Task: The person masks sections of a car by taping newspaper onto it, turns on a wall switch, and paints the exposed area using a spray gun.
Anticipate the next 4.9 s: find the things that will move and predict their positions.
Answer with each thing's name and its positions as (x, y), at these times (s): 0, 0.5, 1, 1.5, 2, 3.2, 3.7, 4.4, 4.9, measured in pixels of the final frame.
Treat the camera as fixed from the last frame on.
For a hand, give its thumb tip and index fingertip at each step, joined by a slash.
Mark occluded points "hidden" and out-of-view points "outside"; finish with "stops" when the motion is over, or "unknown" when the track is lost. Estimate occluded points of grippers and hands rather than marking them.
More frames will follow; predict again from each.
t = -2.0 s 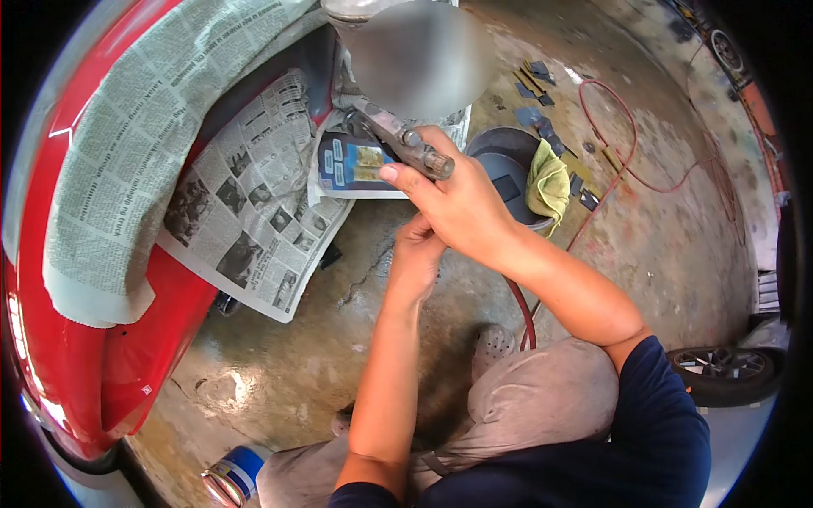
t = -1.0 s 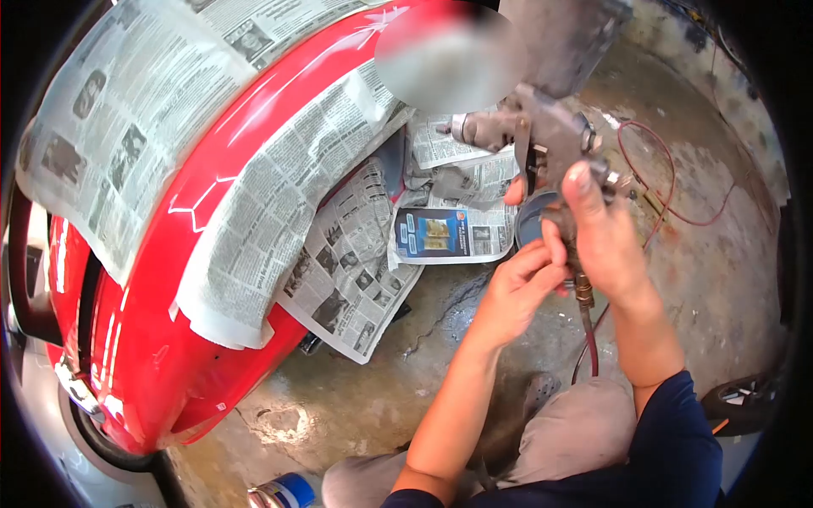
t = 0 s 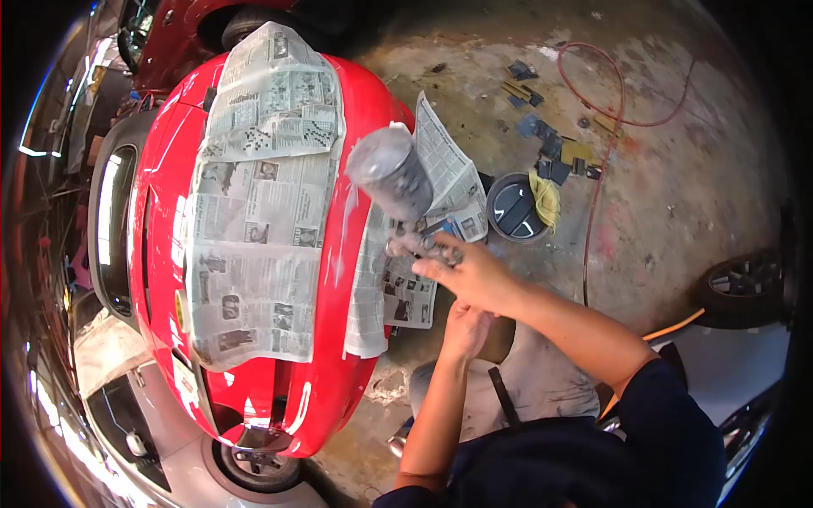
metal spray gun with paint cup: (410, 226) (354, 291) (358, 277) (349, 278) (326, 285) (351, 248) (362, 220) (382, 156) (385, 106)
red air hose: (587, 260) (503, 311) (470, 318) (472, 331) (451, 336) (443, 313) (443, 277) (492, 188) (483, 211)
left hand: (483, 297)/(488, 285) (428, 349)/(436, 329) (417, 349)/(435, 331) (414, 352)/(425, 331) (394, 359)/(403, 337) (405, 336)/(411, 338) (418, 315)/(420, 316) (449, 230)/(453, 226) (453, 174)/(457, 171)
right hand: (421, 267)/(431, 247) (340, 322)/(364, 307) (334, 313)/(364, 290) (325, 316)/(357, 299) (305, 325)/(341, 303) (332, 284)/(371, 265) (341, 260)/(378, 246) (369, 177)/(403, 169) (371, 118)/(401, 118)

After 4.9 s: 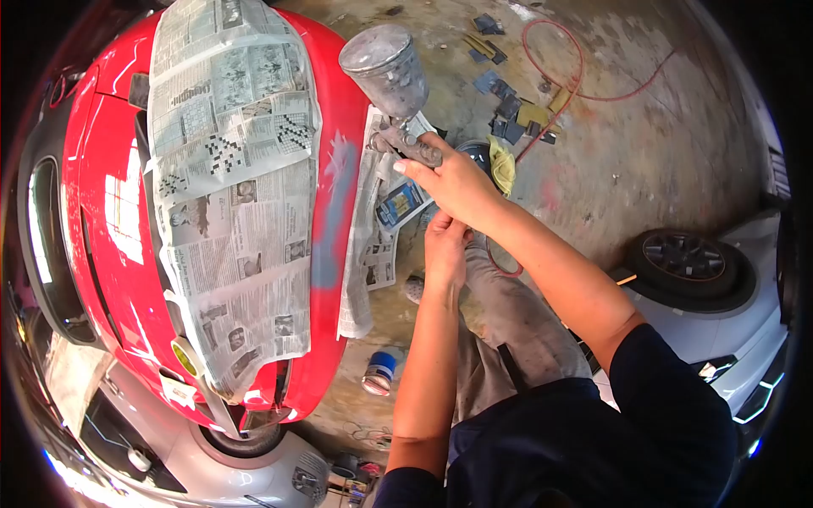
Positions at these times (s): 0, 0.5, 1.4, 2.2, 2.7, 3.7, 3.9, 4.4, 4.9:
metal spray gun with paint cup: (399, 130) (381, 117) (367, 160) (402, 154) (376, 230) (345, 322) (336, 329) (350, 279) (362, 219)
red air hose: (502, 269) (526, 256) (505, 294) (508, 301) (489, 328) (437, 339) (431, 345) (449, 386) (477, 354)
left hand: (465, 210)/(470, 209) (471, 184)/(474, 176) (463, 217)/(470, 211) (475, 226)/(485, 220) (459, 274)/(463, 266) (420, 356)/(424, 349) (411, 361)/(415, 353) (427, 335)/(434, 332) (442, 289)/(448, 278)
right hand: (400, 165)/(418, 148) (389, 152)/(409, 131) (371, 205)/(392, 169) (392, 203)/(410, 183) (376, 277)/(390, 240) (344, 364)/(360, 334) (336, 369)/(354, 340) (346, 328)/(366, 294) (363, 270)/(379, 238)

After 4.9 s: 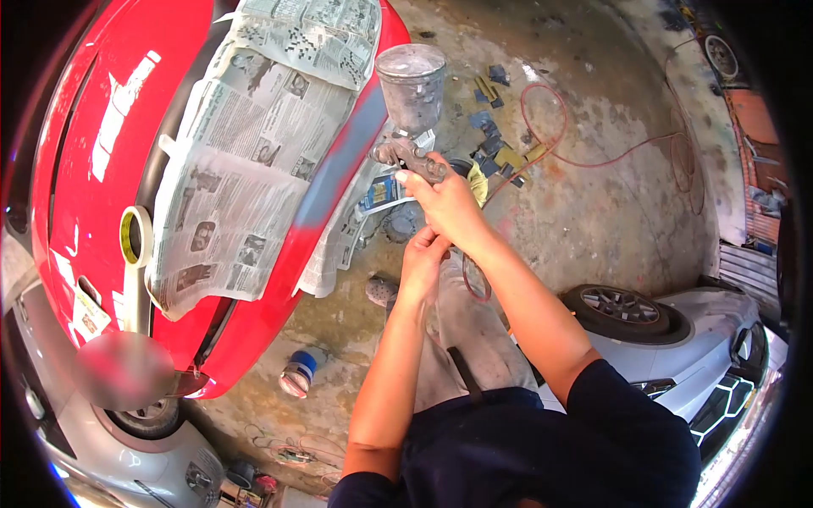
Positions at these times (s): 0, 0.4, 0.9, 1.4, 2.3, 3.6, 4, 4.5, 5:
metal spray gun with paint cup: (406, 142) (440, 101) (445, 85) (450, 99) (454, 112) (416, 171) (388, 190) (555, 127) hidden
red air hose: (476, 295) (503, 242) (528, 209) (537, 203) (538, 209) (518, 168) (506, 220) (599, 279) (772, 208)
left hand: (448, 232)/(454, 225) (476, 181)/(478, 177) (489, 153)/(490, 150) (502, 163)/(502, 163) (502, 176)/(502, 174) (427, 287)/(422, 278) (379, 364)/(375, 357) (392, 363)/(388, 358) (528, 272)/(521, 265)
right hand: (404, 175)/(415, 163) (442, 119)/(445, 118) (451, 93)/(456, 92) (467, 110)/(468, 111) (471, 124)/(471, 122) (419, 203)/(429, 187) (401, 223)/(406, 208) (568, 171)/(553, 150) unknown

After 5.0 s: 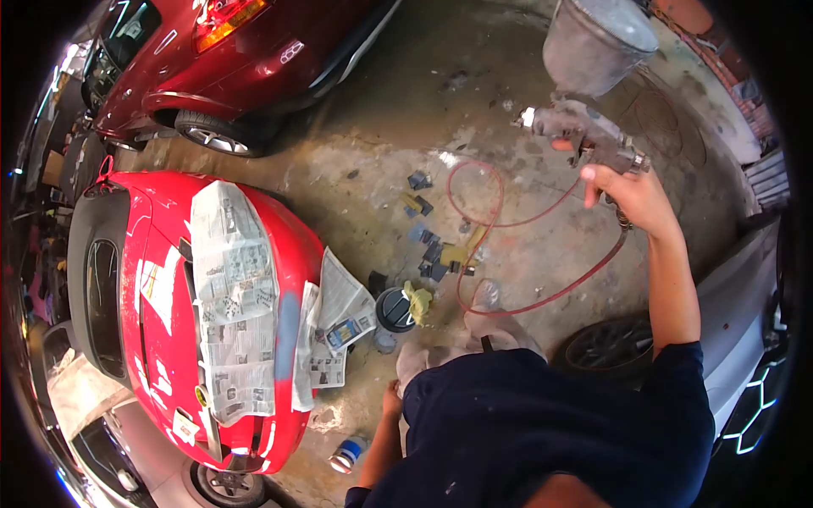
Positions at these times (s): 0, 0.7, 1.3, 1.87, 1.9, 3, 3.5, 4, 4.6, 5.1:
metal spray gun with paint cup: (584, 121) (304, 165) (257, 204) (261, 215) (261, 215) (261, 213) (260, 214) (260, 216) (260, 212) (269, 210)
red air hose: (565, 290) (408, 177) (313, 139) hidden hidden hidden hidden hidden hidden hidden
left hand: (401, 387)/(400, 381) (398, 271)/(393, 274) (294, 191)/(296, 186) (299, 203)/(299, 200) (299, 203)/(299, 200) (296, 203)/(297, 200) (296, 202)/(296, 199) (297, 202)/(297, 199) (295, 200)/(297, 197) (308, 196)/(307, 194)
right hand: (585, 169)/(572, 146) (316, 178)/(317, 174) (254, 204)/(261, 201) (259, 215)/(265, 211) (260, 215)/(265, 211) (261, 216)/(266, 210) (261, 216)/(266, 210) (259, 216)/(266, 212) (260, 213)/(265, 208) (268, 207)/(269, 206)

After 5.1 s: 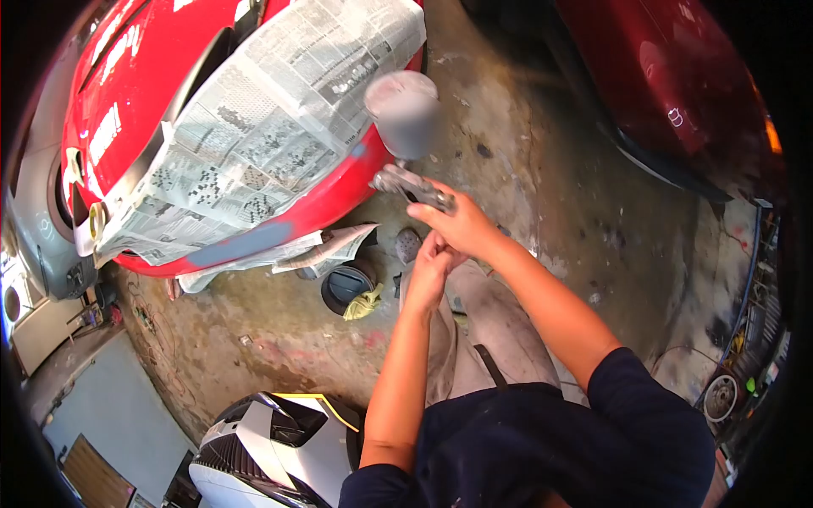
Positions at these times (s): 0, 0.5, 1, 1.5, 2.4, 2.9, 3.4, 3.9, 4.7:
metal spray gun with paint cup: (406, 175) (538, 316) (503, 357) (414, 423) (333, 435) (292, 328) (287, 298) stops
red air hose: hidden hidden hidden hidden (423, 487) (371, 442) (324, 410) (319, 408) (318, 416)
left hand: (455, 250)/(458, 234) (449, 363)/(425, 343) (433, 421)/(430, 420) (392, 440)/(400, 430) (338, 442)/(339, 431) (332, 377)/(344, 367) (312, 351)/(321, 348) stops
right hand: (414, 210)/(414, 182) (549, 351)/(543, 313) (523, 391)/(511, 354) (424, 444)/(418, 417) (337, 452)/(344, 431) (276, 367)/(300, 340) (268, 327)/(288, 307) (264, 324)/(286, 304) (265, 327)/(292, 308)

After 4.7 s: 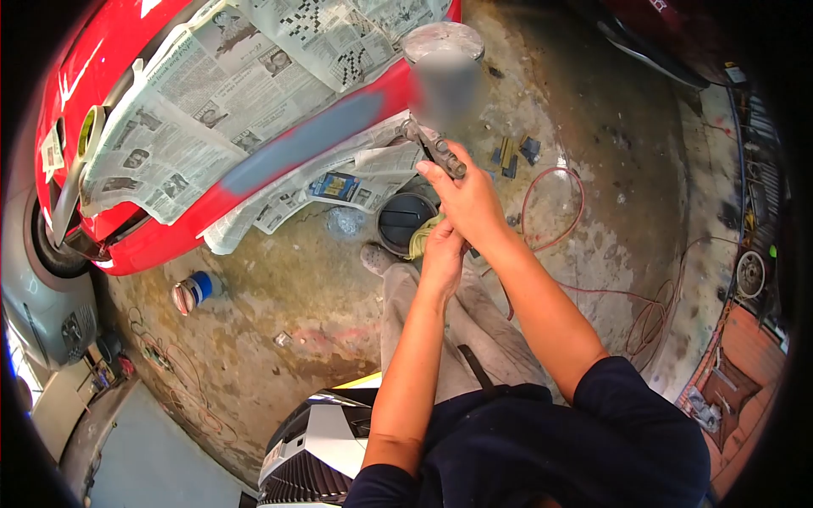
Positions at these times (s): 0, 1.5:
metal spray gun with paint cup: (432, 135) (341, 138)
red air hose: (508, 305) (452, 318)
left hand: (464, 217)/(475, 215) (403, 232)/(413, 227)
right hand: (421, 166)/(440, 150) (328, 181)/(357, 161)

